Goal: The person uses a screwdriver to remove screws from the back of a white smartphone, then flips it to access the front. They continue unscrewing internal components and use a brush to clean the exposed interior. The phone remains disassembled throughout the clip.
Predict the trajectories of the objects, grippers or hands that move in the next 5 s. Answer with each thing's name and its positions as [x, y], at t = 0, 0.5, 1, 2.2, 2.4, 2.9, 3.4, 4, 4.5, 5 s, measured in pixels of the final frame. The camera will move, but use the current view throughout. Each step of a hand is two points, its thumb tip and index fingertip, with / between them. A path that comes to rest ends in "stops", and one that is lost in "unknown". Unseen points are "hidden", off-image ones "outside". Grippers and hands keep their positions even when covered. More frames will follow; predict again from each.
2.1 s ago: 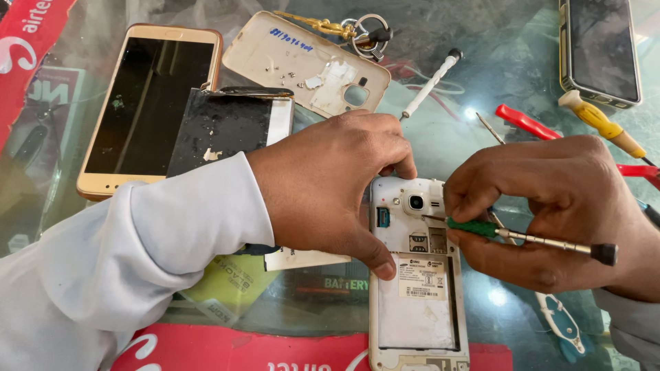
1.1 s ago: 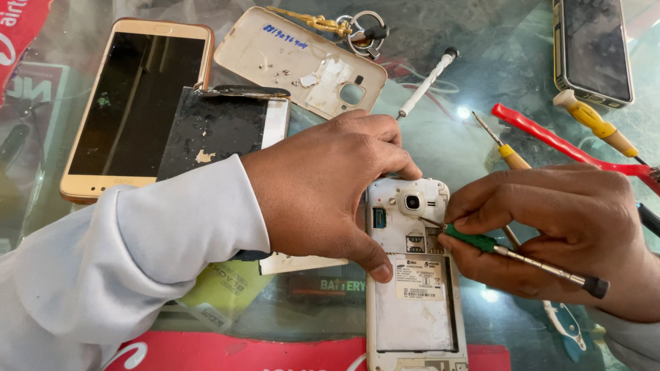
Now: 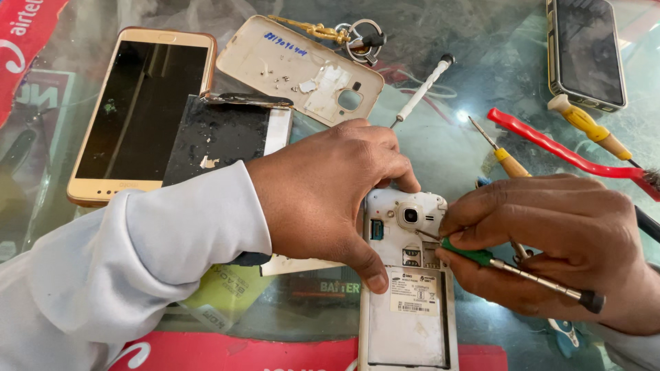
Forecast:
white smartphone without back cover: [408, 288] [400, 287] [395, 286] [393, 278] [393, 278] [391, 275] [390, 274] [390, 273] [392, 271] [401, 285]
green and silver screwdriver: [507, 268] [488, 266] [469, 279] [442, 284] [436, 288] [451, 274] [448, 272] [438, 249] [483, 258] [498, 235]
left hand: [376, 294]/[403, 203] [369, 295]/[396, 206] [365, 293]/[389, 206] [362, 287]/[384, 197] [363, 286]/[384, 196] [359, 282]/[380, 196] [360, 281]/[382, 194] [360, 282]/[378, 193] [361, 283]/[378, 194] [345, 268]/[388, 196]
right hand: [447, 255]/[470, 242] [432, 259]/[456, 245] [417, 268]/[441, 244] [407, 254]/[434, 251] [395, 244]/[423, 243] [400, 257]/[416, 240] [404, 256]/[426, 237] [395, 211]/[422, 210] [429, 226]/[456, 208] [424, 244]/[437, 216]

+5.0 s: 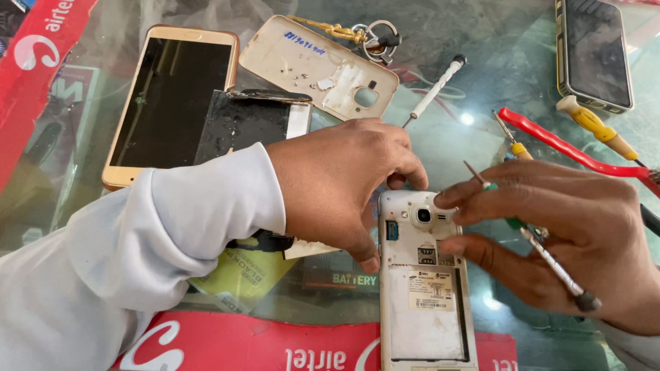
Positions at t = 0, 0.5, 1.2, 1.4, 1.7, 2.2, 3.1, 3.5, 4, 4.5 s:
white smartphone without back cover: [426, 285] [429, 283] [460, 245] [466, 239] [464, 241] [463, 235] [470, 221] [466, 224] [455, 238] [455, 240]
green and silver screwdriver: [529, 236] [497, 227] [588, 210] [602, 211] [596, 211] [577, 208] [591, 217] [592, 219] [577, 231] [581, 238]
left hand: [368, 268]/[411, 195] [379, 259]/[420, 164] [428, 186]/[450, 192] [431, 182]/[443, 184] [437, 187]/[431, 189] [440, 242]/[445, 177] [454, 225]/[446, 170] [452, 192]/[449, 166] [439, 197]/[446, 158] [446, 198]/[441, 161]
right hand: [450, 245]/[465, 216] [444, 285]/[471, 216] [470, 229]/[572, 190] [476, 227]/[583, 193] [474, 234]/[566, 192] [473, 220]/[558, 187] [470, 217]/[573, 187] [472, 222]/[572, 187] [455, 235]/[554, 194] [455, 235]/[551, 202]

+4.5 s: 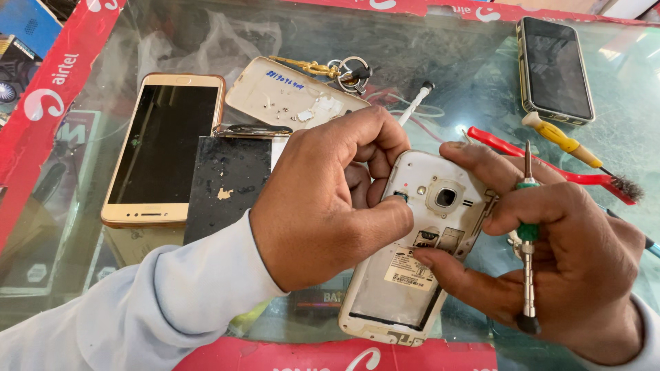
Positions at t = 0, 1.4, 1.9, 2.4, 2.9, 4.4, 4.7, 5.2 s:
white smartphone without back cover: [418, 249] [425, 277] [426, 274] [458, 265] [458, 257] [427, 221] [449, 222] [450, 221]
green and silver screwdriver: [528, 240] [509, 237] [497, 228] [491, 215] [460, 216] [497, 201] [527, 185] [527, 185]
left hand: [405, 211]/[399, 176] [433, 278]/[439, 163] [415, 237]/[429, 165] [413, 201]/[397, 149] [423, 205]/[424, 152] [408, 187]/[407, 125] [427, 233]/[438, 144] [429, 227]/[439, 145]
right hand: [420, 245]/[498, 208] [434, 263]/[487, 216] [439, 252]/[476, 210] [463, 239]/[431, 211] [446, 296]/[427, 215] [439, 231]/[447, 178] [451, 243]/[478, 195] [447, 246]/[478, 200]

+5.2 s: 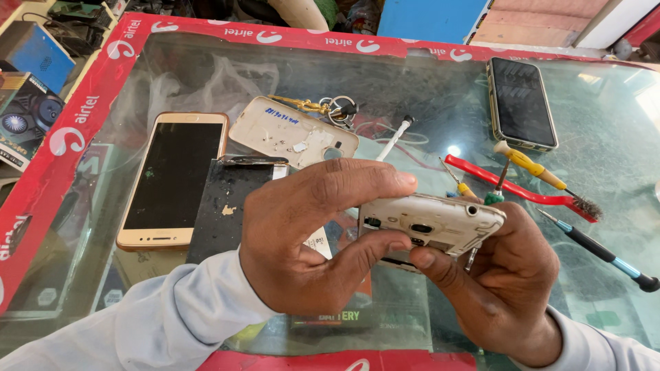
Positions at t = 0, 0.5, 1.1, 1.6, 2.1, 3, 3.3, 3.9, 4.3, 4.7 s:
white smartphone without back cover: [424, 235] [423, 231] [423, 225] [403, 203] [401, 207] [409, 225] [409, 226] [405, 221] [404, 227] [409, 243]
green and silver screwdriver: [491, 203] [491, 202] [492, 192] [462, 217] [462, 217] [460, 211] [459, 211] [457, 211] [453, 218] [451, 218]
left hand: [402, 239]/[402, 173] [403, 242]/[385, 168] [397, 246]/[372, 144] [382, 210]/[370, 130] [381, 206]/[371, 114] [382, 219]/[369, 145] [380, 216]/[363, 150] [381, 215]/[363, 134] [385, 229]/[364, 144] [386, 234]/[350, 163]
right hand: [427, 258]/[451, 217] [426, 257]/[451, 213] [427, 249]/[447, 200] [426, 231]/[429, 168] [456, 231]/[431, 167] [459, 220]/[421, 173] [457, 214]/[410, 173] [454, 219]/[423, 171] [436, 235]/[418, 213] [448, 231]/[402, 190]

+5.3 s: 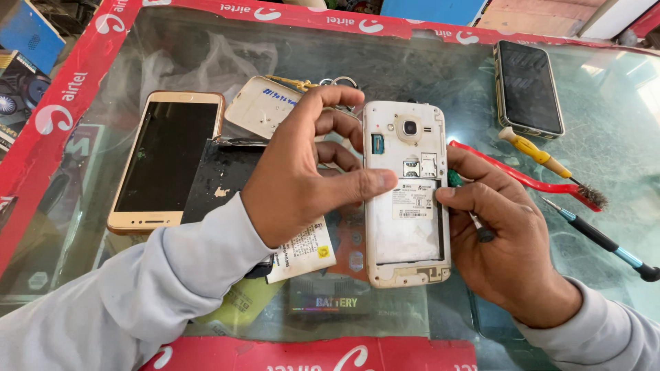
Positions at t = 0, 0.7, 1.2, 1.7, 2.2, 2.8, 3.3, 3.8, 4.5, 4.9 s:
white smartphone without back cover: [406, 193] [416, 171] [425, 164] [419, 169] [415, 177] [416, 178] [417, 176] [417, 174] [410, 176] [399, 179]
green and silver screwdriver: [459, 187] [469, 176] [473, 183] [470, 182] [471, 174] [472, 170] [472, 170] [469, 171] [463, 178] [456, 181]
left hand: [390, 182]/[370, 111] [372, 183]/[382, 160] [369, 183]/[380, 158] [366, 184]/[376, 161] [365, 176]/[376, 160] [368, 175]/[378, 151] [373, 176]/[376, 143] [411, 280]/[419, 228] [391, 266]/[418, 256] [390, 265]/[416, 253]
right hand: [456, 188]/[431, 148] [463, 181]/[439, 136] [454, 180]/[441, 141] [451, 180]/[438, 141] [455, 176]/[439, 139] [465, 168]/[440, 138] [465, 169]/[442, 137] [457, 168]/[440, 136] [435, 178]/[443, 153] [424, 181]/[434, 156]

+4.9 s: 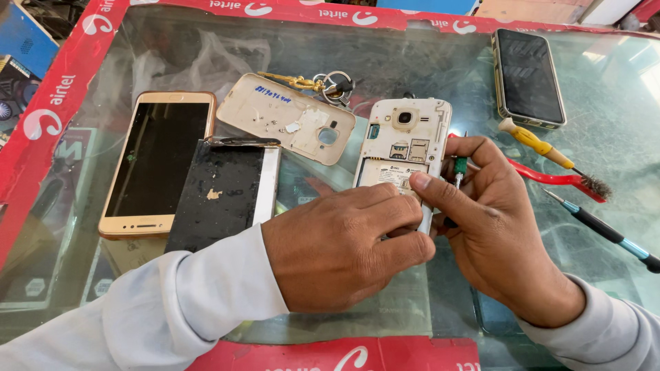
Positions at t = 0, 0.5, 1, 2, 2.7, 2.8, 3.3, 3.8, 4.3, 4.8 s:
white smartphone without back cover: [400, 175] [395, 173] [400, 178] [417, 138] [426, 140] [416, 150] [416, 176] [412, 183] [415, 186] [422, 191]
green and silver screwdriver: [459, 175] [456, 175] [458, 168] [455, 163] [446, 167] [434, 172] hidden hidden hidden hidden
left hand: [393, 265]/[420, 252] [393, 263]/[419, 251] [393, 258]/[418, 222] [383, 210]/[393, 201] [385, 218]/[379, 215] [379, 219]/[378, 212] [388, 224]/[440, 198] [399, 226]/[435, 200] [418, 248]/[425, 202] [415, 267]/[445, 212]
right hand: [426, 176]/[436, 150] [422, 178]/[430, 150] [438, 166]/[432, 142] [442, 155]/[429, 140] [431, 161]/[412, 140] [429, 172]/[405, 153] [415, 200]/[388, 190] [416, 209]/[388, 192] [414, 211]/[384, 188] [430, 226]/[397, 190]

